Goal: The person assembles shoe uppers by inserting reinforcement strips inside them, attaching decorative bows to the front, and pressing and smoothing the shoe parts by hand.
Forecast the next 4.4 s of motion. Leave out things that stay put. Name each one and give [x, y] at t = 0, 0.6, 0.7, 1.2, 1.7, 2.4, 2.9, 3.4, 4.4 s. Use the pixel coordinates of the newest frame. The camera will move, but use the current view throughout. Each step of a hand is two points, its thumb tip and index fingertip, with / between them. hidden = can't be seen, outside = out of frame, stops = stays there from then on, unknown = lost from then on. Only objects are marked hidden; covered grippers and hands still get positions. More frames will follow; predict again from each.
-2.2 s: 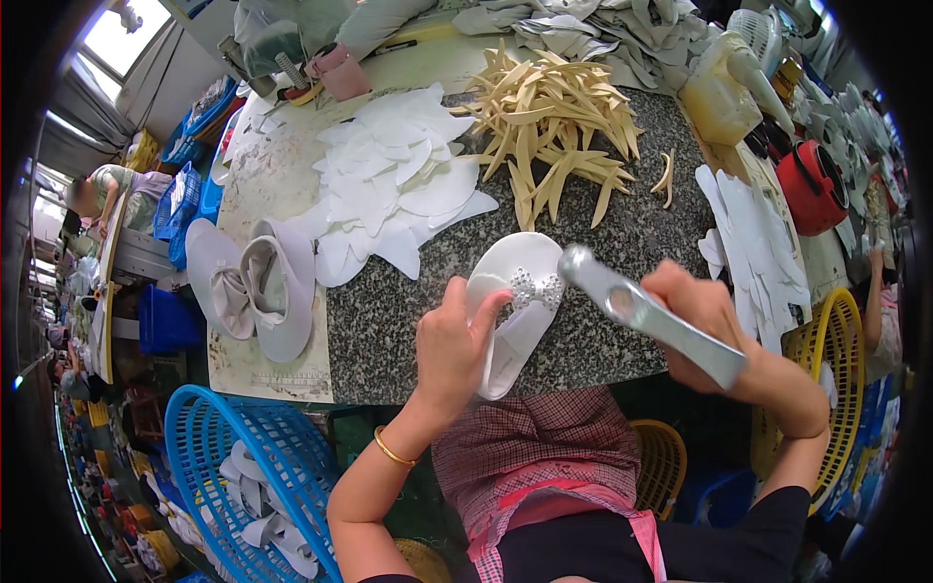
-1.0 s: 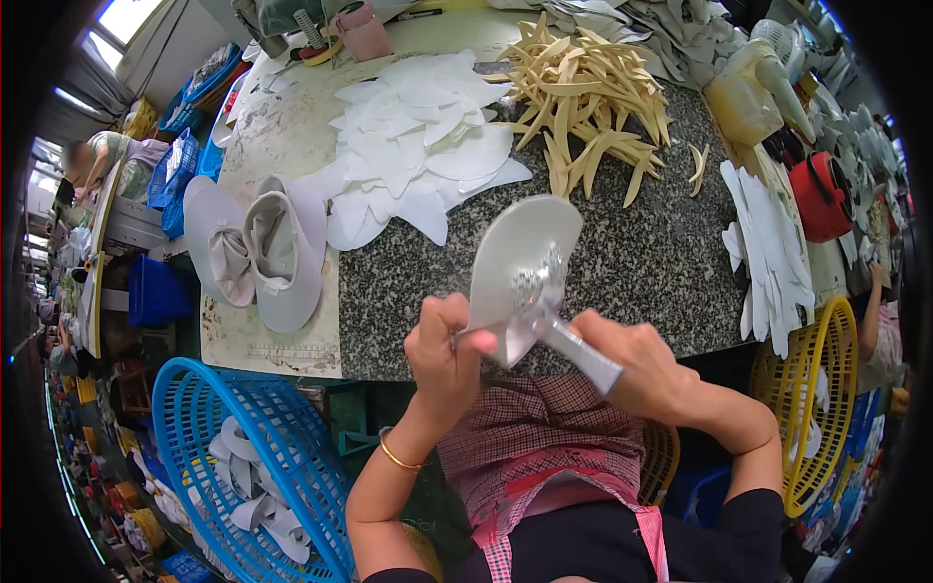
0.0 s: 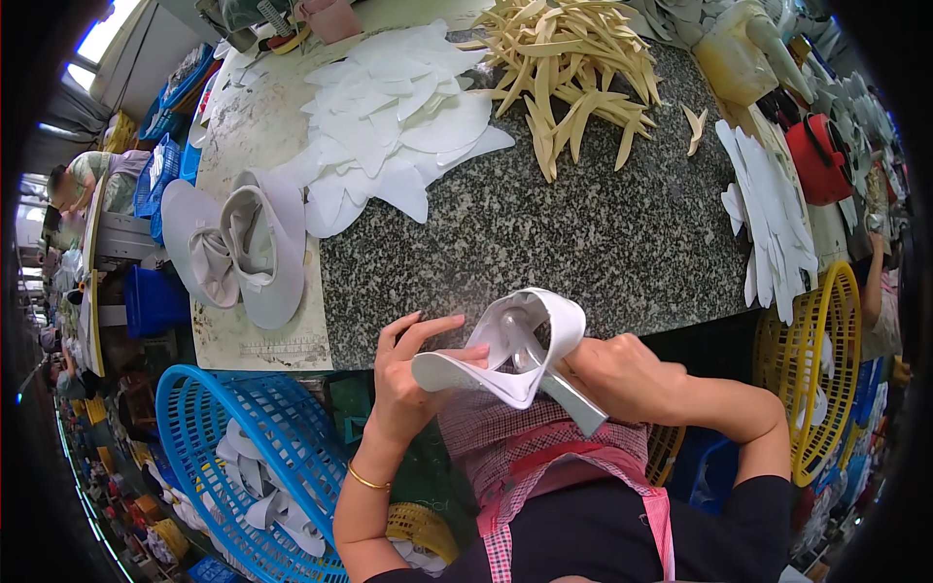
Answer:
white shoe upper with rhinestone bow: [503, 350] [485, 275] [489, 303] [458, 270] [446, 276] [447, 278] [429, 277] [487, 231] [538, 241]
metal hammer with wooden handle: [564, 386] [575, 333] [586, 331] [550, 330] [522, 289] [520, 315] [634, 223] [635, 211] [635, 211]
left hand: [471, 374]/[485, 359] [457, 322]/[454, 297] [460, 325]/[455, 298] [460, 333]/[449, 329] [453, 323]/[445, 332] [443, 318]/[436, 317] [383, 281]/[405, 272] [332, 251]/[441, 210] [457, 242]/[485, 203]
right hand: [556, 382]/[557, 353] [572, 328]/[592, 310] [584, 338]/[594, 318] [567, 342]/[558, 311] [536, 303]/[533, 274] [520, 320]/[526, 293] [614, 238]/[624, 211] [563, 302]/[566, 281] [595, 252]/[562, 222]

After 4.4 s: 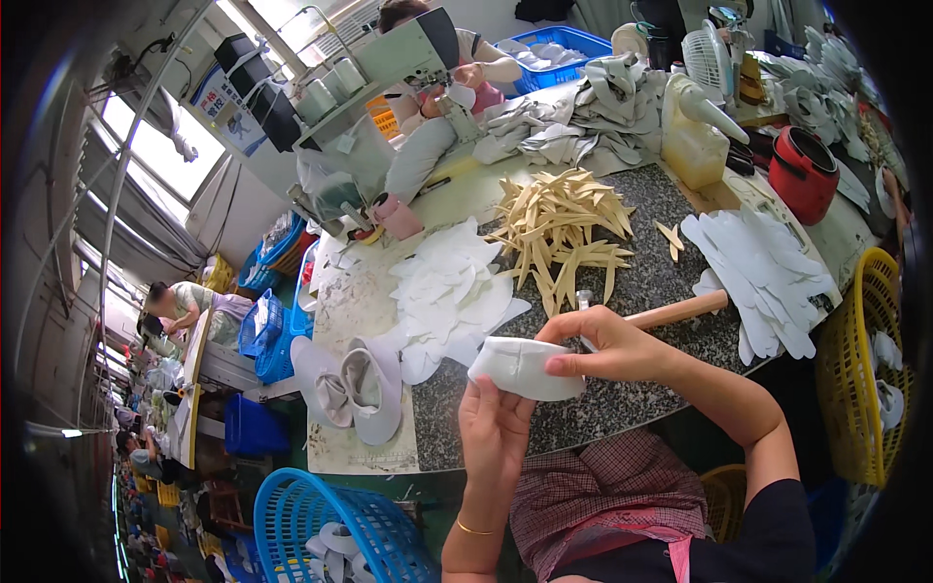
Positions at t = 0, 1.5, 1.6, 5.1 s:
white shoe upper with rhinestone bow: [525, 367] [570, 448] [571, 448] [324, 366]
left hand: [478, 375]/[499, 351] [556, 446]/[553, 422] [556, 448]/[552, 424] unknown
right hand: [548, 366]/[536, 353] [580, 429]/[570, 413] [578, 428]/[567, 412] unknown

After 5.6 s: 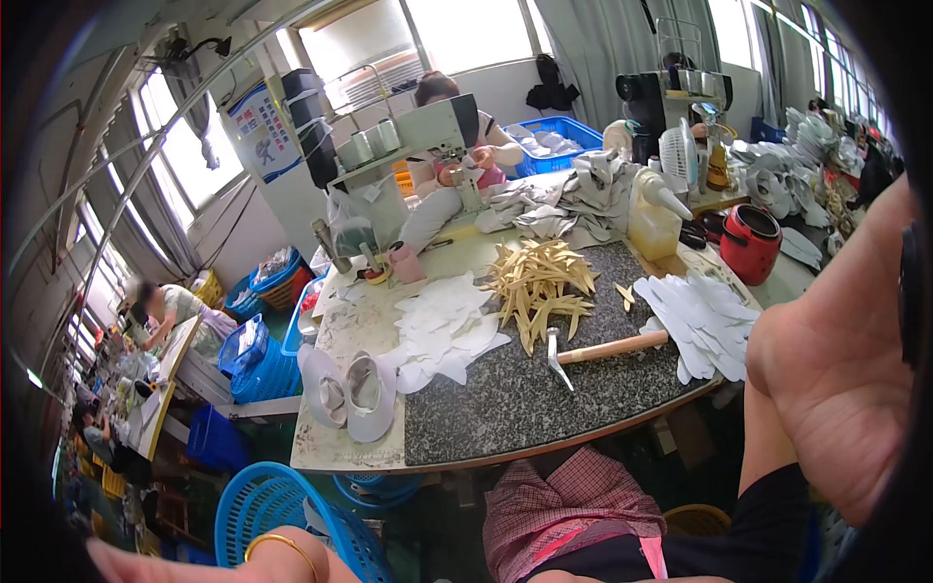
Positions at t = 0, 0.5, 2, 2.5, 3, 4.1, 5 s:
white shoe upper with rhinestone bow: [369, 399] hidden [426, 405] [459, 411] [469, 410] [522, 323] [506, 414]
white shoe upper: hidden hidden [390, 372] [429, 399] [436, 396] [361, 418] [369, 407]

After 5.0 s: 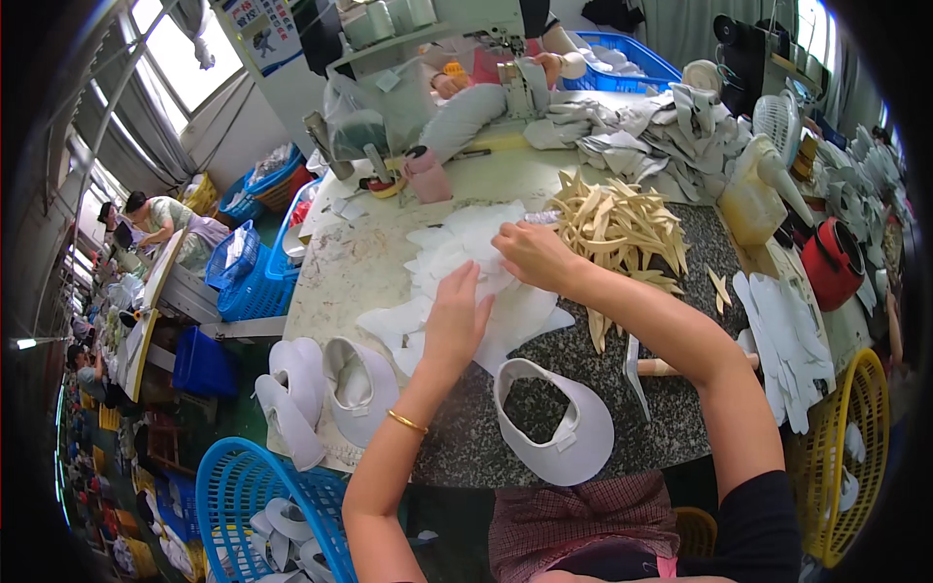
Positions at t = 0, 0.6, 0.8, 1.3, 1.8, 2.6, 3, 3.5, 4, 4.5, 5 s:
white shoe upper with rhinestone bow: [554, 423] [554, 423] [554, 418] [533, 420] [532, 424] [531, 426] [546, 429] [590, 437] [498, 394] [506, 430] [553, 384]
white crescent reinforcement piece: [488, 248] [511, 144] [620, 291] [561, 461] [549, 462] [539, 463] [552, 469] hidden hidden hidden hidden
left hand: [488, 298]/[480, 270] [486, 309]/[483, 279] [545, 441]/[565, 420] [528, 479]/[525, 464] [529, 473]/[519, 473] [520, 471]/[488, 450] [524, 480]/[487, 419] [540, 426]/[548, 419] [486, 442]/[507, 434] [574, 426]/[564, 429] [527, 424]/[543, 427]
right hand: [506, 257]/[508, 253] [562, 138]/[561, 130] [673, 286]/[663, 280] [600, 433]/[600, 412] [583, 439]/[585, 419] [575, 459]/[569, 435] [580, 476]/[563, 465] [616, 416]/[609, 412] [636, 373]/[640, 343] [596, 419]/[598, 403] [624, 369]/[616, 353]

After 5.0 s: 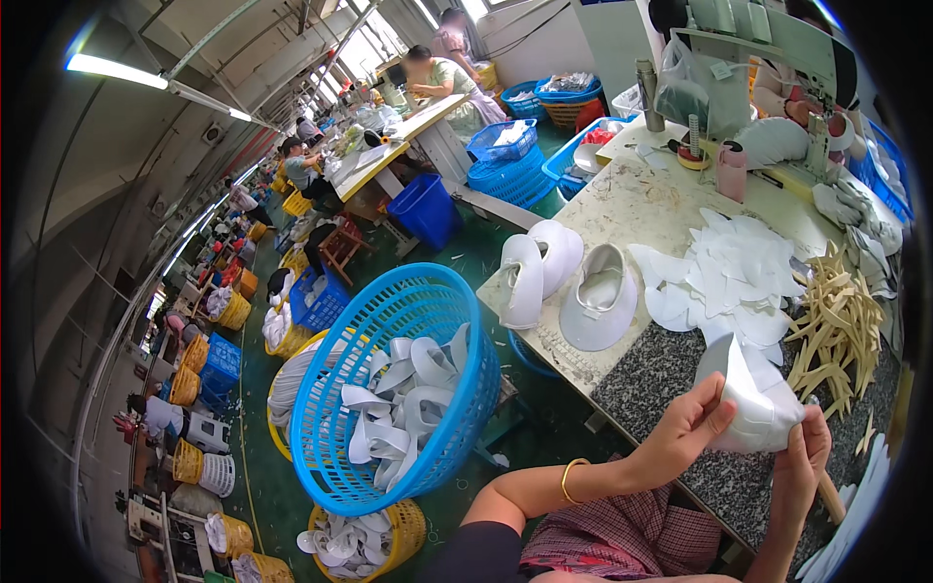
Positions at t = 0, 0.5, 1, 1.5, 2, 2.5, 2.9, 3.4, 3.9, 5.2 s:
metal hammer with wooden handle: [831, 496] [831, 496] [811, 456] [831, 440] [825, 433] stops
white shoe upper with rhinestone bow: [746, 396] [766, 377] [745, 370] [783, 394] [781, 402] stops
left hand: [731, 400]/[730, 416] [739, 475]/[738, 443] [727, 425]/[732, 386] [760, 458]/[769, 440] [754, 568]/[772, 574] unknown
right hand: [794, 425]/[795, 410] [810, 435]/[802, 444] [812, 485]/[821, 462] [841, 453]/[850, 427] unknown

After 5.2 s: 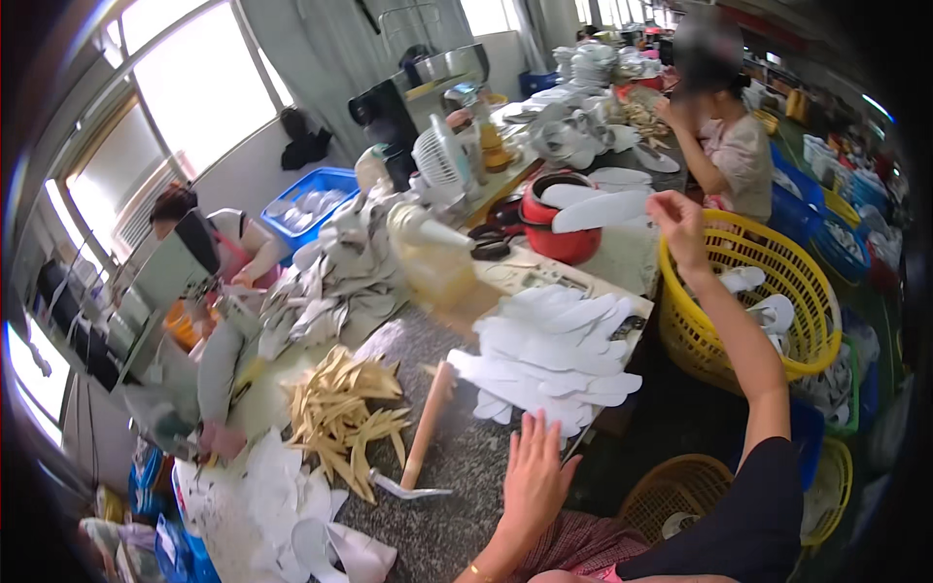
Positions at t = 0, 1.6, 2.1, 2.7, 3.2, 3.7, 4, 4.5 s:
long white reinforcement strip: [602, 211] [587, 188] hidden hidden [583, 198] [596, 207] [617, 225] [676, 408]
left hand: [579, 458]/[553, 421] [535, 441]/[520, 427] [530, 486]/[526, 461] [544, 481]/[539, 460] [546, 475]/[540, 455] [550, 476]/[540, 456] [542, 478]/[533, 461] [597, 494]/[585, 493]
right hand: [648, 201]/[647, 204] [596, 171]/[598, 172] [589, 183]/[586, 182] [591, 186]/[588, 185] [596, 188]/[589, 190] [617, 216]/[608, 213] [640, 227]/[636, 221] [700, 385]/[699, 378]

